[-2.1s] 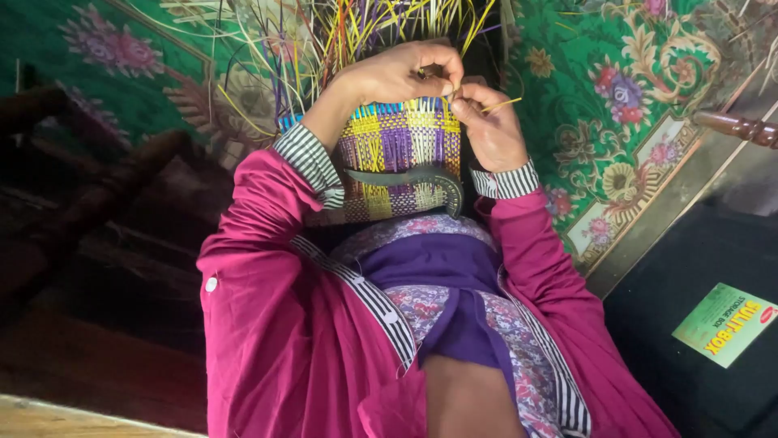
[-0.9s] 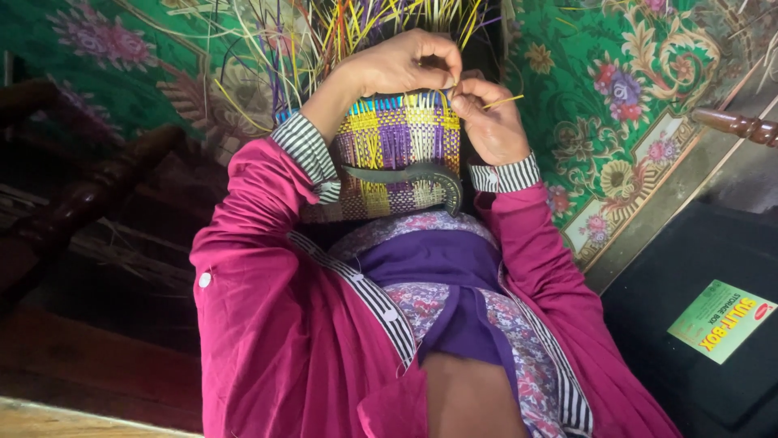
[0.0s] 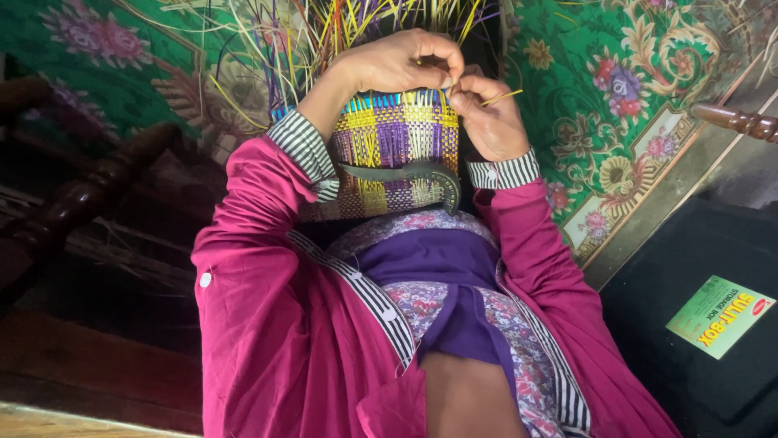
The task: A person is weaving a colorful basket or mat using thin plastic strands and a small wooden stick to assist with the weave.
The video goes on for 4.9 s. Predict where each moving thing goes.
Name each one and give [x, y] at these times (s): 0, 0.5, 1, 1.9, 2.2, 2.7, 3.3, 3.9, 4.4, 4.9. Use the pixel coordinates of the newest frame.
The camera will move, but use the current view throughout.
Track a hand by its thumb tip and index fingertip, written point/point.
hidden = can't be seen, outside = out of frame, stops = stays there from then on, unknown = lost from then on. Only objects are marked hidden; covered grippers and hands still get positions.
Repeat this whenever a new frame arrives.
yellow plastic strand: [484, 103] [484, 103] [484, 107] [477, 105] [461, 98] [452, 85] [456, 117] [448, 97] [447, 130] [448, 122]
left hand: [447, 83]/[452, 86] [455, 82]/[453, 84] [452, 89]/[454, 89] [451, 75]/[460, 57] [451, 75]/[458, 51] [453, 98]/[461, 59] [458, 84]/[462, 56] [436, 79]/[467, 72] [437, 89]/[446, 65] [447, 76]/[459, 82]
right hand: [449, 99]/[448, 95] [449, 98]/[450, 92] [448, 100]/[447, 96] [450, 92]/[454, 87] [455, 85]/[459, 84] [465, 87]/[459, 84] [457, 127]/[493, 124] [449, 164]/[463, 173] [462, 173]/[457, 154] [452, 148]/[451, 147]

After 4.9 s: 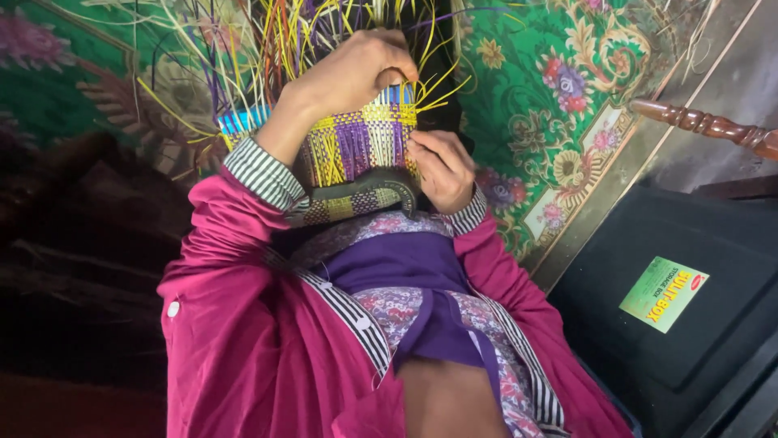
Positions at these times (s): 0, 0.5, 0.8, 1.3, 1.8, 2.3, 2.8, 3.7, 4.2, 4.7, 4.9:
colorful woven basket: [340, 151] [337, 151] [336, 153] [339, 151] [326, 150] [324, 149] [329, 154] [332, 155] [338, 154] stops
yellow plastic strand: [406, 122] [406, 139] [408, 149] [414, 153] [434, 157] [425, 152] [409, 167] stops
yellow plastic strand: hidden hidden hidden hidden hidden hidden hidden hidden [410, 72] [405, 49] [421, 48]
left hand: [402, 75]/[414, 80] [415, 94]/[404, 83] [405, 82]/[405, 79] [410, 107]/[405, 77] [433, 169]/[432, 157] [422, 155]/[416, 163] [447, 105]/[424, 127] [422, 73]/[398, 72] [413, 76]/[396, 78] [409, 48]/[400, 63] [428, 54]/[418, 51]
right hand: [411, 148]/[410, 147] [430, 183]/[430, 184] [426, 199]/[424, 195] [427, 193]/[428, 198] [440, 175]/[443, 186] [478, 125]/[464, 139] [441, 130]/[442, 129] [453, 118]/[452, 108] [414, 130]/[419, 121] [444, 109]/[437, 85] [487, 109]/[476, 78]

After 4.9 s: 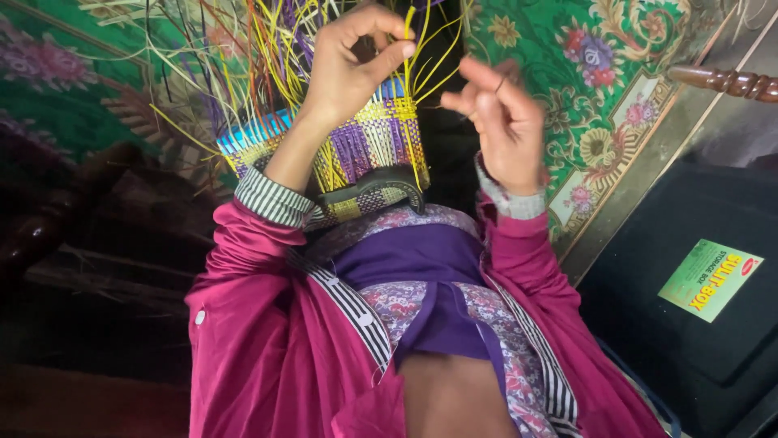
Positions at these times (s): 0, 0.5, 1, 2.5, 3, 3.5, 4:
yellow plastic strand: [408, 36] [396, 45] [393, 45] stops
left hand: [416, 42]/[406, 40] [395, 27]/[390, 35] [392, 26]/[388, 36] stops
right hand: [481, 95]/[469, 63] [410, 50]/[408, 51] [412, 58]/[410, 61] [405, 62]/[405, 68] [403, 68]/[401, 63] [396, 72]/[404, 66] [396, 69]/[403, 66]

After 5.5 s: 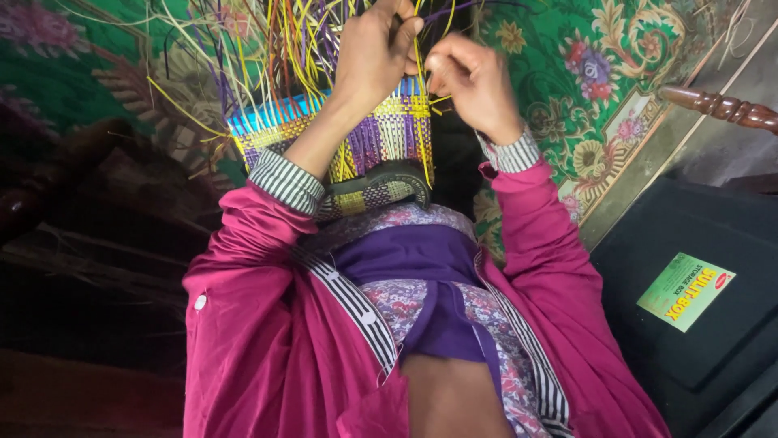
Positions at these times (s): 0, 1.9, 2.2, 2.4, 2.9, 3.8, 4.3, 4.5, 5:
colorful woven basket: [338, 144] hidden hidden [343, 131] [346, 146] [357, 149] [366, 141] [357, 143] [356, 146]
yellow plastic strand: [417, 43] hidden hidden [420, 28] [422, 46] [424, 42] [435, 11] [434, 28] [437, 60]
right hand: [428, 56]/[431, 72] [434, 242]/[428, 222] [461, 290]/[437, 272] [479, 291]/[448, 285] [453, 137]/[445, 142] [436, 152]/[440, 151] [439, 144]/[443, 142] [448, 138]/[449, 131] [445, 65]/[444, 59]

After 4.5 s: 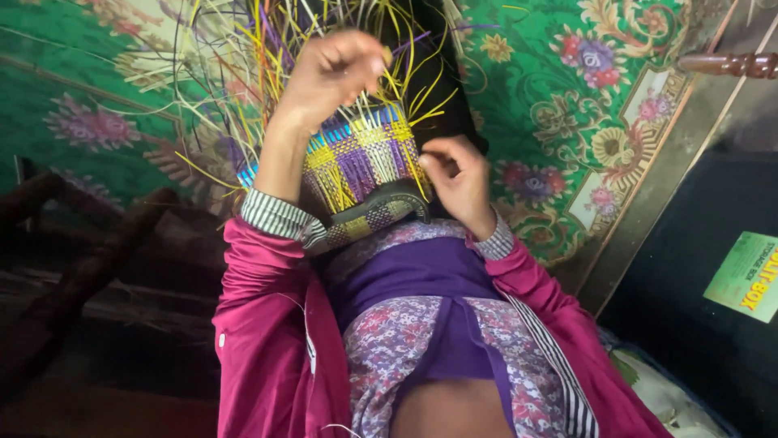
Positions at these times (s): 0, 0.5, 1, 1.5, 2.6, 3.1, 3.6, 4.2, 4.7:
yellow plastic strand: [382, 63] [401, 88] [398, 78] [396, 76] [393, 79] [396, 80] [393, 100] stops
left hand: [380, 60]/[385, 58] [395, 87]/[398, 88] [396, 76]/[397, 74] [394, 75]/[395, 72] [395, 80]/[393, 75] [395, 78]/[394, 79] [390, 91]/[392, 89] [395, 88]/[396, 87] [395, 90]/[398, 88]
right hand: [426, 154]/[426, 148] [408, 90]/[406, 86] [402, 80]/[403, 78] [403, 75]/[404, 79] [399, 80]/[399, 79] [401, 79]/[400, 81] [397, 115]/[398, 110] stops

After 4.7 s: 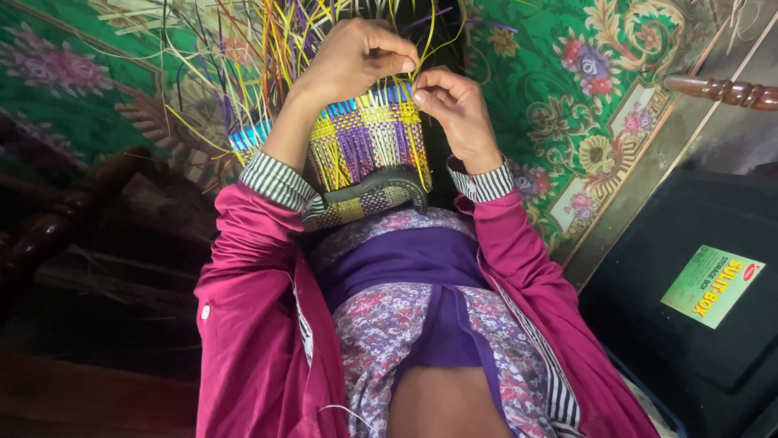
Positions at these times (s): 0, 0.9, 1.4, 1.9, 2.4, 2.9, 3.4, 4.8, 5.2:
yellow plastic strand: [415, 72] [419, 78] [423, 75] [422, 71] [420, 62] [418, 77] [421, 77] [456, 81] [424, 78]
left hand: [416, 65]/[419, 64] [423, 71]/[425, 65] [424, 74]/[427, 70] [426, 72]/[422, 77] [412, 53]/[413, 42] [416, 82]/[411, 82] [418, 89]/[409, 87] [414, 81]/[426, 79] [410, 98]/[416, 78]
right hand: [412, 96]/[415, 91] [415, 97]/[416, 88] [417, 92]/[419, 86] [431, 75]/[425, 75] [434, 75]/[433, 81] [426, 74]/[426, 77] [430, 74]/[429, 80] [431, 171]/[441, 183] [443, 176]/[432, 166]

